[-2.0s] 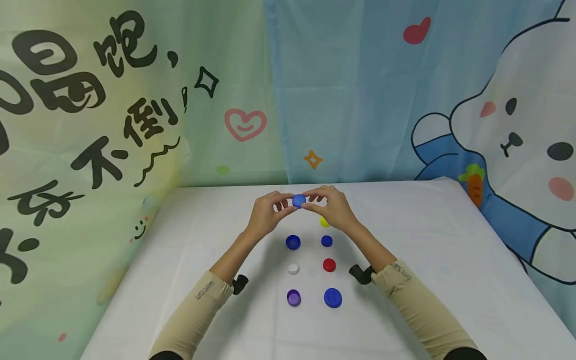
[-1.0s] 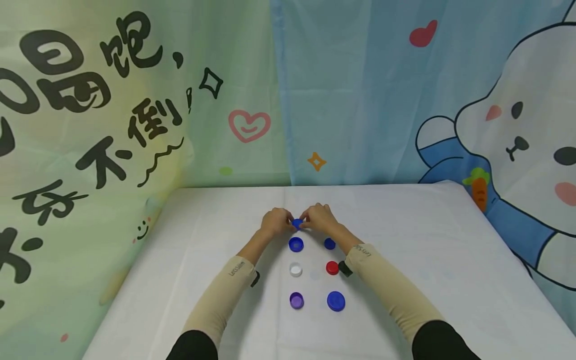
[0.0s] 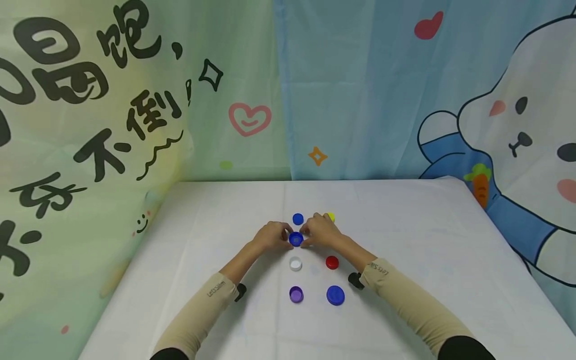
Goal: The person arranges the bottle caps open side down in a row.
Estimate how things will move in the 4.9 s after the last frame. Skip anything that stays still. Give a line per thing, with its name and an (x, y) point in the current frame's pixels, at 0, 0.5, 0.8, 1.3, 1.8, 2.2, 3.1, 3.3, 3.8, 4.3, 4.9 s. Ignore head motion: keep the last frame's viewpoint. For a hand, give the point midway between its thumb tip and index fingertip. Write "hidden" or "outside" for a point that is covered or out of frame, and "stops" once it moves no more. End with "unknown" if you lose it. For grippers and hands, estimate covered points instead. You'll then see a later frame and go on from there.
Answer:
large blue bottle cap: (296, 239) (298, 230) (303, 234) (322, 252) (330, 253) (330, 253) (328, 249) (328, 249) (328, 254) (327, 249) (305, 226)
left hand: (299, 238) (302, 231) (306, 234) (323, 252) (324, 250) (326, 252) (325, 250) (326, 250) (326, 253) (327, 249) (308, 227)
right hand: (307, 238) (308, 230) (313, 234) (331, 252) (339, 254) (339, 254) (339, 252) (340, 252) (337, 253) (338, 248) (315, 227)

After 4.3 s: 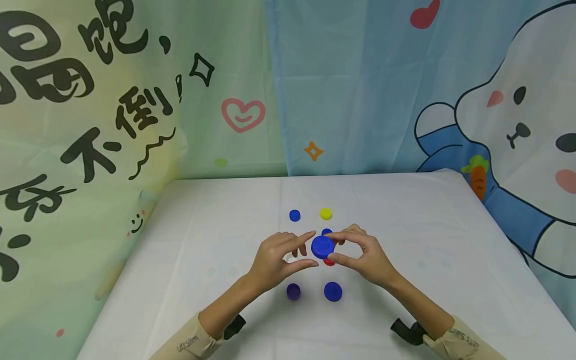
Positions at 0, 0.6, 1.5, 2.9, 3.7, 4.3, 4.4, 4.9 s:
large blue bottle cap: (322, 247) (300, 223) (295, 235) stops
white bottle cap: (293, 262) (293, 262) (293, 262) (297, 251) (316, 250) (318, 251) (319, 251) (316, 247)
left hand: (323, 247) (304, 224) (298, 233) (303, 250) (319, 248) stops
right hand: (334, 245) (311, 224) (305, 234) (307, 251) (326, 249) stops

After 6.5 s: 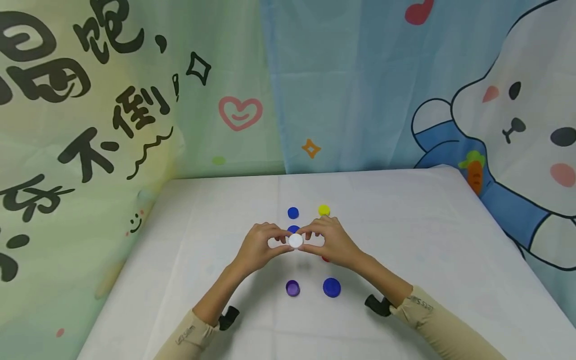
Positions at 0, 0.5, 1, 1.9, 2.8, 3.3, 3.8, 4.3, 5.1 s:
white bottle cap: (295, 240) (290, 256) (294, 256) (295, 256) hidden hidden hidden hidden hidden
purple bottle cap: (292, 288) (292, 288) (292, 288) (293, 287) (303, 265) (306, 266) (306, 265) (309, 262) (309, 260)
left hand: (299, 241) (294, 254) (296, 253) (297, 282) (308, 265) stops
right hand: (305, 240) (299, 254) (305, 254) (305, 285) (312, 265) (316, 265) stops

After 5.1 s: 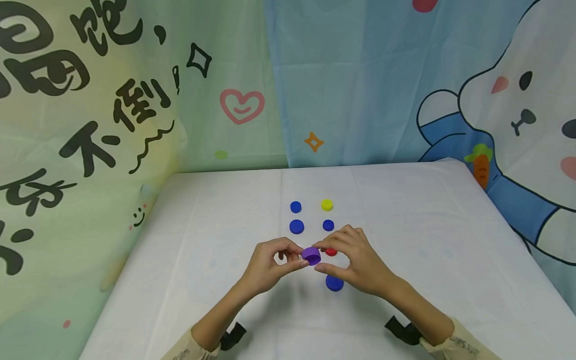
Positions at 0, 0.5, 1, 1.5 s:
purple bottle cap: (311, 256) (313, 259) (312, 255) (292, 263)
left hand: (313, 258) (313, 258) (314, 255) (298, 261)
right hand: (321, 256) (321, 257) (322, 254) (303, 261)

